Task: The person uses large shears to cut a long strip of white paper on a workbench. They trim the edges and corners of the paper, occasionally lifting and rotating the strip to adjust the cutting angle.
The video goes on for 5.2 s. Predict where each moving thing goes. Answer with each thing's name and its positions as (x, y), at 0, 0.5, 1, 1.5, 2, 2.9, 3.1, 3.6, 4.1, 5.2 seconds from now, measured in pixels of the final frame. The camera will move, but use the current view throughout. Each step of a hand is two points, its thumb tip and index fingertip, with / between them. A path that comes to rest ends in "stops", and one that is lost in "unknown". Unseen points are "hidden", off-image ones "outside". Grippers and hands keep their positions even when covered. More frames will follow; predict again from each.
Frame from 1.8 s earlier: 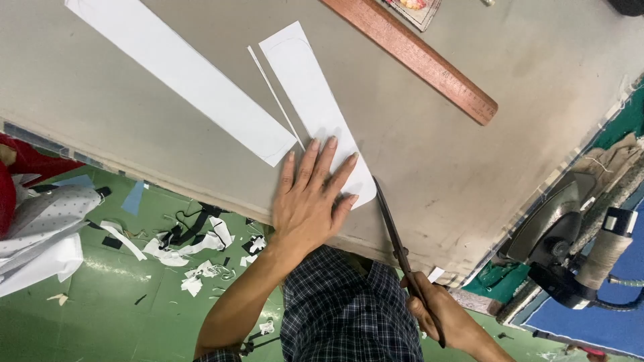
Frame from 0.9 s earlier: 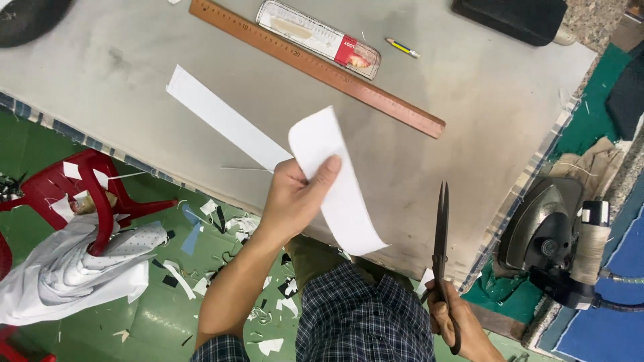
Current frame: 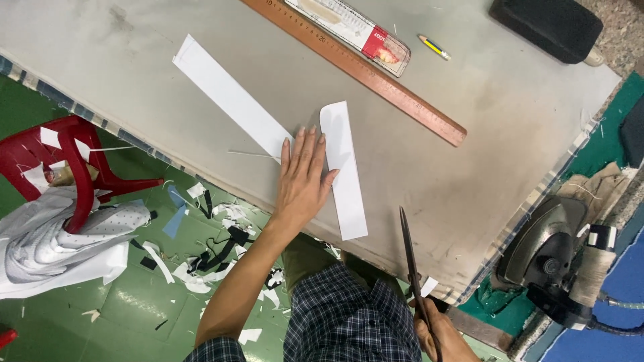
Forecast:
large dark tailor's shears: (415, 279) (424, 280) (469, 254) (549, 262) (449, 226) (467, 246) (419, 253) (397, 273) (407, 280) (394, 267)
white paper strip with rounded corners: (344, 171) (347, 173) (391, 181) (450, 296) (417, 283) (431, 275) (439, 352) (409, 284) (424, 282) (423, 287)
thin white paper sliver: (258, 155) (258, 155) (305, 192) outside (576, 337) outside stops
left hand: (338, 169)/(323, 137) (350, 167)/(346, 145) (394, 182)/(361, 193) (463, 294)/(456, 270) (417, 231)/(415, 202) (431, 235)/(430, 222) (442, 274)/(447, 262) (402, 219)/(389, 227) (416, 223)/(403, 231) (410, 238)/(396, 249)
right hand: (413, 316)/(405, 306) (421, 314)/(410, 305) (451, 301)/(444, 268) (451, 310)/(487, 281) (413, 289)/(421, 234) (417, 302)/(428, 252) (381, 324)/(383, 283) (371, 337)/(373, 327) (379, 356)/(367, 306) (371, 321)/(367, 304)

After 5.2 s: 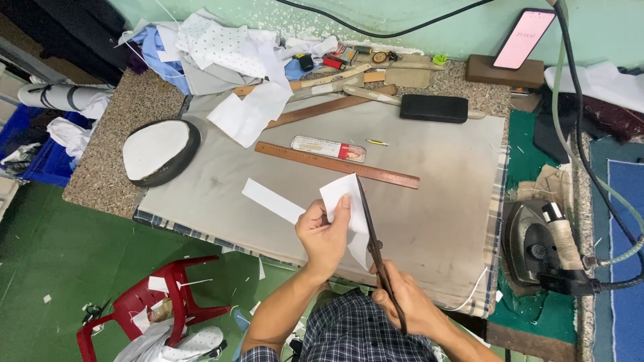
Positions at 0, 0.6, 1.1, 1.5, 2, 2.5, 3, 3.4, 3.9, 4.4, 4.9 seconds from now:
left hand: (345, 201)/(345, 210) (345, 203)/(343, 213) (354, 212)/(344, 233) (356, 215)/(350, 232) (356, 216)/(349, 234) (355, 214)/(344, 236) (355, 213)/(335, 238) (356, 213)/(338, 237) (356, 214)/(346, 233) (357, 216)/(334, 241) (356, 216)/(336, 241)
right hand: (372, 285)/(371, 280) (373, 285)/(371, 281) (368, 291)/(358, 256) (368, 295)/(360, 269) (370, 292)/(365, 278) stops

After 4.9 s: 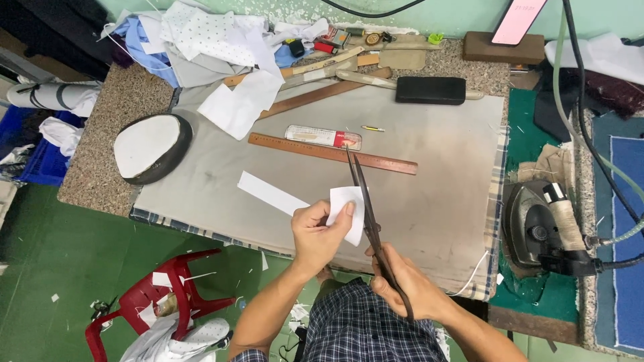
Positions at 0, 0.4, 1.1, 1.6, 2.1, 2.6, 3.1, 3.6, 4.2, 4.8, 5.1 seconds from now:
left hand: (351, 207)/(331, 232) (350, 207)/(339, 227) (351, 205)/(341, 223) (353, 205)/(325, 226) (351, 206)/(316, 221) (351, 208)/(325, 224) (351, 206)/(324, 222) (351, 204)/(316, 221) (349, 206)/(320, 222) (351, 204)/(330, 220) (345, 196)/(337, 210)

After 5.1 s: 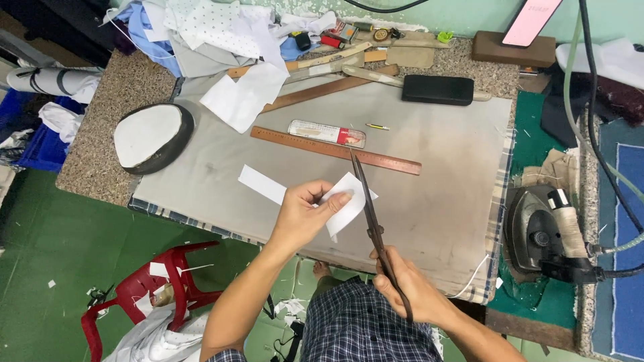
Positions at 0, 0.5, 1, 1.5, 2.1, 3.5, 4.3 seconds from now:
white paper strip with rounded corners: (345, 203) (342, 208) (344, 211) (344, 214) (343, 214) (340, 217) (338, 218)

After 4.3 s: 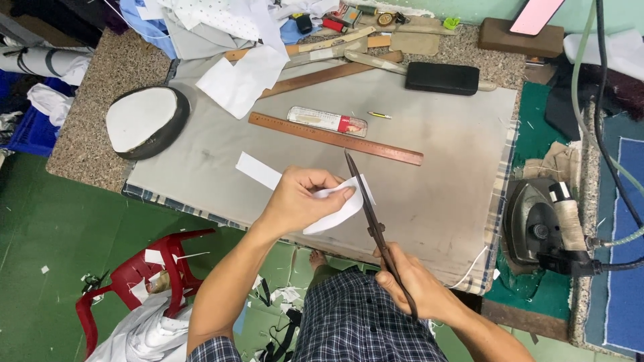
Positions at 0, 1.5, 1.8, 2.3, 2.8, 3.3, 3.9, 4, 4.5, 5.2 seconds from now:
large dark tailor's shears: (376, 230) (447, 229) (459, 240) (553, 297) (418, 214) (414, 190) stops
white paper strip with rounded corners: (341, 207) (327, 190) (327, 190) (327, 190) (321, 187) (362, 210) (362, 214) (362, 214) (356, 202) (355, 203)
left hand: (351, 192)/(342, 202) (295, 156)/(273, 156) (362, 182)/(340, 164) outside (355, 220)/(333, 195) (395, 228)/(376, 202) (395, 218)/(376, 193) (396, 218)/(376, 192) (398, 238)/(397, 210) (396, 230)/(397, 208)
right hand: (377, 274)/(373, 262) (430, 264)/(432, 257) (440, 273)/(444, 265) (513, 319)/(533, 316) (416, 244)/(430, 225) (414, 220)/(430, 201) stops

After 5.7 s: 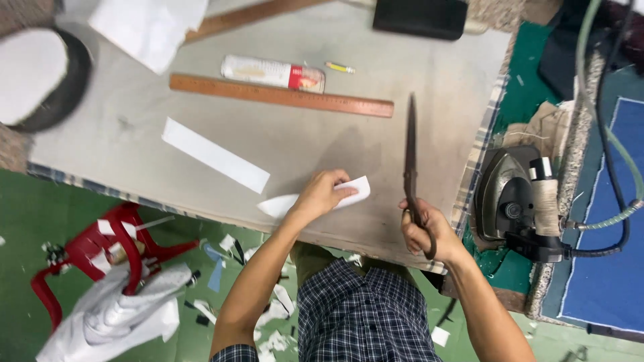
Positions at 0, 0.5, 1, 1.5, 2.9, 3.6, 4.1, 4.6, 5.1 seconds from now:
large dark tailor's shears: (411, 177) (396, 165) (361, 160) (341, 180) (297, 229) (285, 235) (284, 234) (282, 237) (278, 239)
white paper strip with rounded corners: (315, 199) (307, 214) (285, 214) (246, 199) (232, 177) (220, 182) (215, 187) stops
left hand: (355, 193)/(349, 186) (320, 223)/(317, 211) (277, 308)/(296, 187) (254, 200)/(257, 189) (231, 176)/(240, 155) (216, 179)/(225, 163) (211, 183)/(219, 167) (207, 185)/(219, 170) (204, 186)/(213, 169)
right hand: (400, 230)/(399, 208) (335, 228)/(364, 202) (302, 234)/(328, 205) (316, 258)/(317, 217) (283, 292)/(293, 262) (276, 299)/(284, 271) (277, 287)/(286, 272) (276, 288)/(279, 273) (273, 294)/(281, 274)

